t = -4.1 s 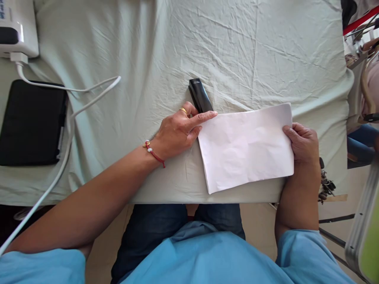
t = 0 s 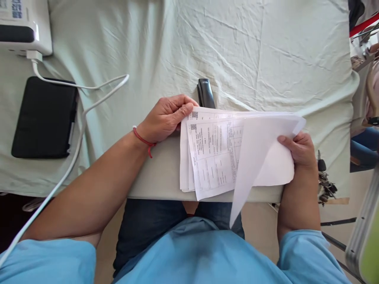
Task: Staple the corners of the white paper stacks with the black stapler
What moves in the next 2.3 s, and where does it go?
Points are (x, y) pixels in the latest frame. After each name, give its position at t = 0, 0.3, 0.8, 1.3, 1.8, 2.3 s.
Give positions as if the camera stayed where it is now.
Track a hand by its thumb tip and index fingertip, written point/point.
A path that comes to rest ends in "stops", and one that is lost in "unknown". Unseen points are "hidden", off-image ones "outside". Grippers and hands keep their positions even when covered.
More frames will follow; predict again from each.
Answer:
stack of white papers: (242, 151) (240, 150) (238, 146) (233, 152) (235, 160) (234, 160)
left hand: (198, 107)/(195, 115) (200, 108)/(205, 111) (201, 117)/(202, 97) (201, 127)/(217, 120) (209, 134)/(233, 133) (205, 146)/(197, 151)
right hand: (275, 139)/(279, 139) (274, 136)/(276, 137) (276, 134)/(275, 133) (268, 134)/(267, 134) (268, 143)/(271, 146) (269, 138)/(268, 136)

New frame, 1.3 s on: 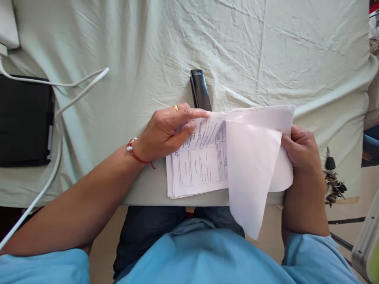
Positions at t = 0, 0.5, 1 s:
stack of white papers: (232, 152) (235, 161) (234, 161)
left hand: (196, 126)/(214, 117) (204, 134)/(231, 133) (200, 147)/(192, 152)
right hand: (272, 131)/(271, 131) (272, 142)/(276, 144) (273, 136)/(272, 133)

